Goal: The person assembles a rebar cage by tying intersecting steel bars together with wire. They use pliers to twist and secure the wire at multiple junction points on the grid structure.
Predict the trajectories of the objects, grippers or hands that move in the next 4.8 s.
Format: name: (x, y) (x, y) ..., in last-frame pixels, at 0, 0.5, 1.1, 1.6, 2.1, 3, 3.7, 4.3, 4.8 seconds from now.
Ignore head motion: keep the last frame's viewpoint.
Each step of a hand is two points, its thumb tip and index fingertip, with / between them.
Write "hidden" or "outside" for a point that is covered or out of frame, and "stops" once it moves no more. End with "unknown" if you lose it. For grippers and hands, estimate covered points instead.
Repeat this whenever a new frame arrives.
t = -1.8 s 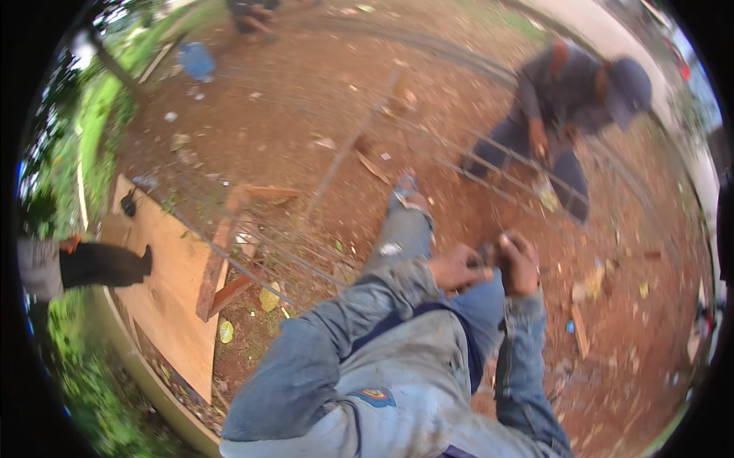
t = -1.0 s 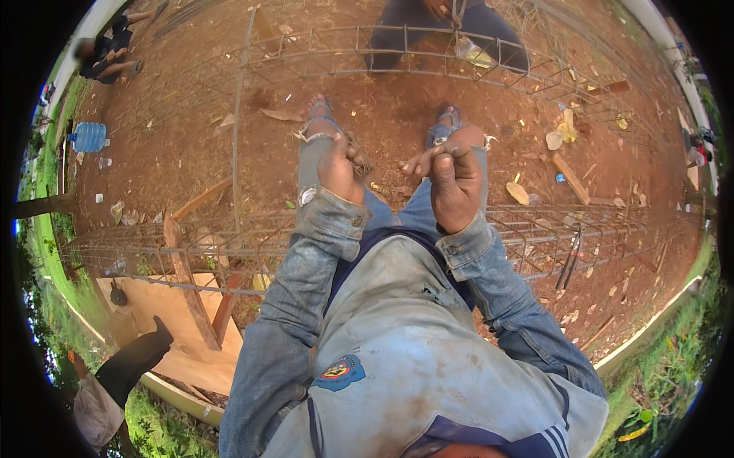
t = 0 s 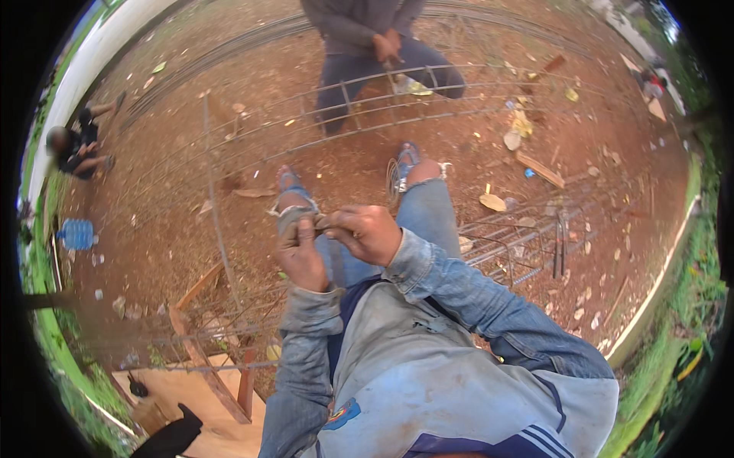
bundle of thin tie wires: (305, 226) (304, 214) (317, 202) (310, 196) (364, 120) hidden hidden hidden hidden
short piece of tie wire: hidden (332, 226) (345, 220) (341, 204) (387, 135) (391, 107) (389, 108) (390, 106) (396, 106)
left hand: (307, 216)/(320, 216) (297, 208)/(302, 205) (320, 199)/(315, 191) (304, 177)/(302, 173) (381, 126)/(371, 113) (377, 91)/(373, 101) (385, 114)/(376, 109) (385, 101)/(384, 102) (386, 107)/(389, 100)
right hand: (336, 236)/(331, 225) (341, 236)/(339, 230) (362, 223)/(357, 225) (359, 215)/(353, 207) (404, 145)/(404, 135) (394, 111)/(393, 111) (397, 111)/(393, 108) (403, 113)/(397, 107) (401, 114)/(401, 117)

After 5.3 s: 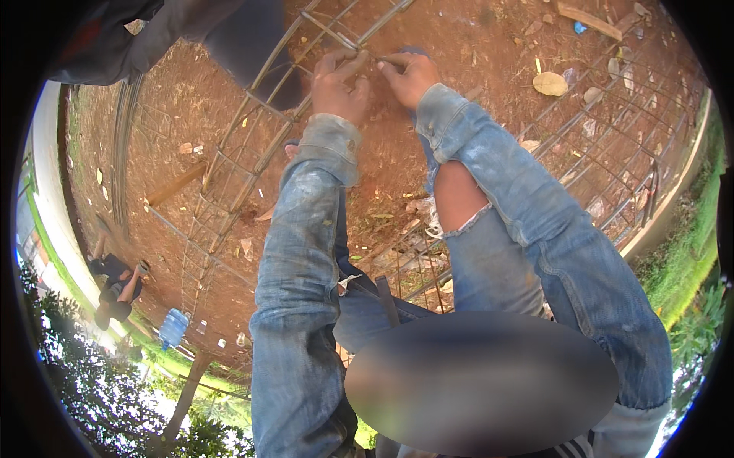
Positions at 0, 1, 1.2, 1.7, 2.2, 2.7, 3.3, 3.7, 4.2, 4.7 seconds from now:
long-handled steel pliers: (651, 192) (651, 192) (651, 192) (651, 192) (651, 192) (648, 176) (652, 150) (569, 109) (501, 118) (494, 141)
bundle of thin tie wires: hidden hidden hidden hidden (338, 305) (396, 286) (363, 338) (359, 292) (320, 301) (411, 243)
short piece of tie wire: (369, 57) (362, 42) (370, 48) hidden hidden hidden hidden hidden hidden hidden
left hand: (358, 74)/(361, 56) (358, 55)/(353, 52) (361, 56)/(354, 51) (321, 91)/(313, 81) (354, 298)/(352, 289) (412, 287)/(407, 272) (393, 332)/(382, 316) (375, 294)/(371, 280) (327, 293)/(327, 280) (427, 231)/(415, 219)
right hand: (384, 66)/(389, 61) (371, 42)/(383, 32) (382, 49)/(392, 57) (382, 72)/(387, 69) (626, 166)/(649, 158) (625, 173)/(640, 165) (639, 168)/(645, 160) (593, 143)/(588, 118) (536, 160)/(528, 139) (509, 169)/(500, 159)

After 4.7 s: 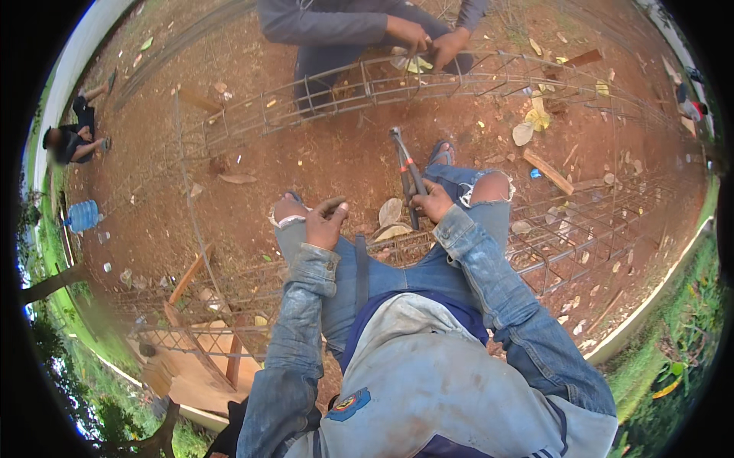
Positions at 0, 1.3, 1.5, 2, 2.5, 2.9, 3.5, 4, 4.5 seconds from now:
long-handled steel pliers: (409, 172) (413, 204) (396, 168) (401, 135) (391, 128) (384, 128) (392, 136) (387, 140) (410, 187)
bundle of thin tie wires: (329, 208) (398, 201) hidden hidden hidden (375, 130) hidden hidden hidden
left hand: (344, 202)/(340, 198) (413, 202)/(411, 189) (414, 166)/(407, 168) (413, 140)/(405, 135) (404, 127)/(400, 127) (397, 126)/(397, 125) (404, 139)/(406, 144) (396, 152)/(399, 158) (414, 193)/(415, 197)
right hand: (412, 200)/(410, 194) (415, 244)/(412, 228) (408, 206)/(409, 186) (412, 169)/(414, 155) (405, 164)/(403, 152) (399, 158)/(398, 148) (404, 167)/(407, 158) (396, 168)/(394, 163) (400, 205)/(397, 202)

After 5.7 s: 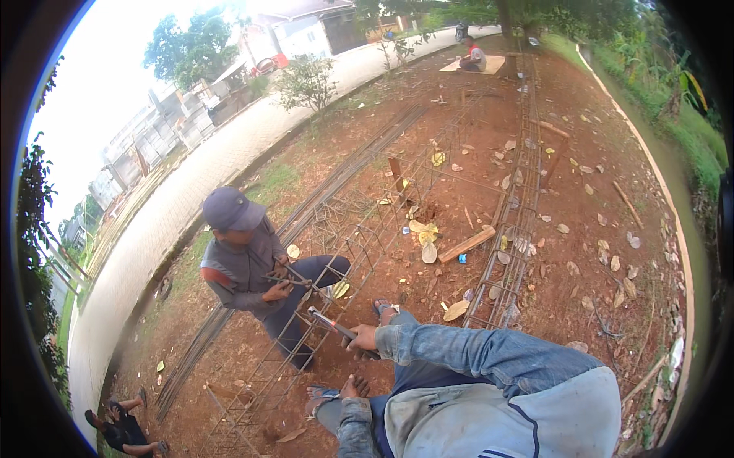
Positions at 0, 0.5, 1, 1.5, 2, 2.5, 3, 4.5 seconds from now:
long-handled steel pliers: (341, 331) (372, 362) (375, 363) (373, 365) (373, 367) (374, 378) (387, 375) hidden
left hand: (349, 376)/(354, 376) (352, 378)/(355, 377) (351, 377)/(354, 377) (349, 377)/(353, 376) (348, 377)/(351, 376) (366, 371)/(369, 371) (379, 365)/(382, 366) (356, 371)/(359, 370)
right hand: (349, 350)/(345, 347) (377, 374)/(382, 373) (378, 373)/(383, 372) (377, 378)/(382, 373) (380, 380)/(383, 373) (384, 384)/(388, 378) (392, 388)/(392, 380) (359, 393)/(358, 385)

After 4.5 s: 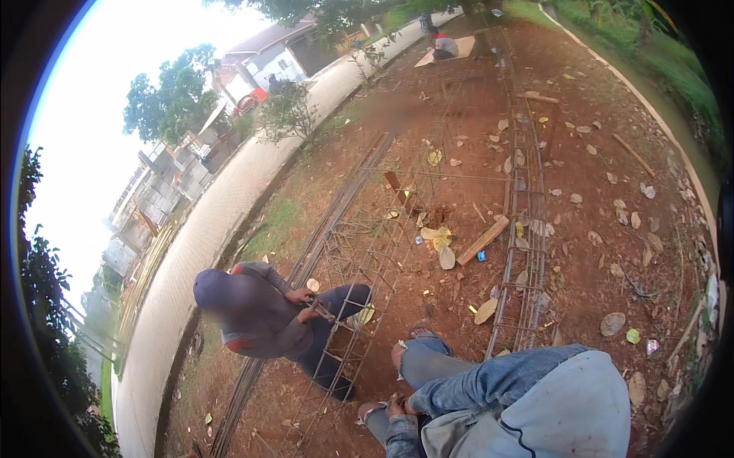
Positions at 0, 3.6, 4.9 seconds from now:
long-handled steel pliers: hidden (416, 404) (389, 361)
right hand: (400, 420)/(398, 411) (425, 414)/(431, 405) (401, 370)/(404, 367)

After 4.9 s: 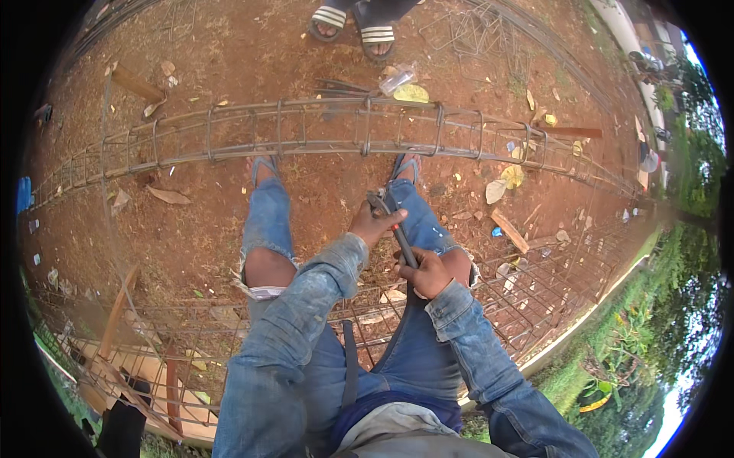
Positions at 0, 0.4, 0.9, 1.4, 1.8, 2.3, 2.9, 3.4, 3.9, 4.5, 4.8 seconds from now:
long-handled steel pliers: (397, 229) (392, 208) (387, 206) (385, 200) (375, 208) (392, 201) (412, 185) (371, 212) (371, 206) (363, 215) (358, 208)
bundle of thin tie wires: (376, 204) (368, 184) (365, 183) (361, 178) (364, 183) (374, 181) hidden hidden hidden hidden hidden
left hand: (406, 214)/(383, 204) (395, 195)/(375, 182) (392, 198)/(372, 177) (388, 192)/(369, 167) (383, 196)/(376, 193) (400, 184)/(400, 179) (422, 172)/(414, 159) (381, 194)/(380, 200) (390, 203)/(379, 216) (384, 208)/(376, 211) (378, 211)/(364, 215)
right hand: (397, 269)/(401, 267) (394, 246)/(394, 237) (391, 245)/(390, 235) (390, 244)/(390, 236) (373, 249)/(373, 228) (411, 236)/(398, 234) (440, 215)/(444, 185) (373, 253)/(357, 251) (360, 260)/(379, 242) (353, 263)/(352, 250) (345, 257)/(355, 247)

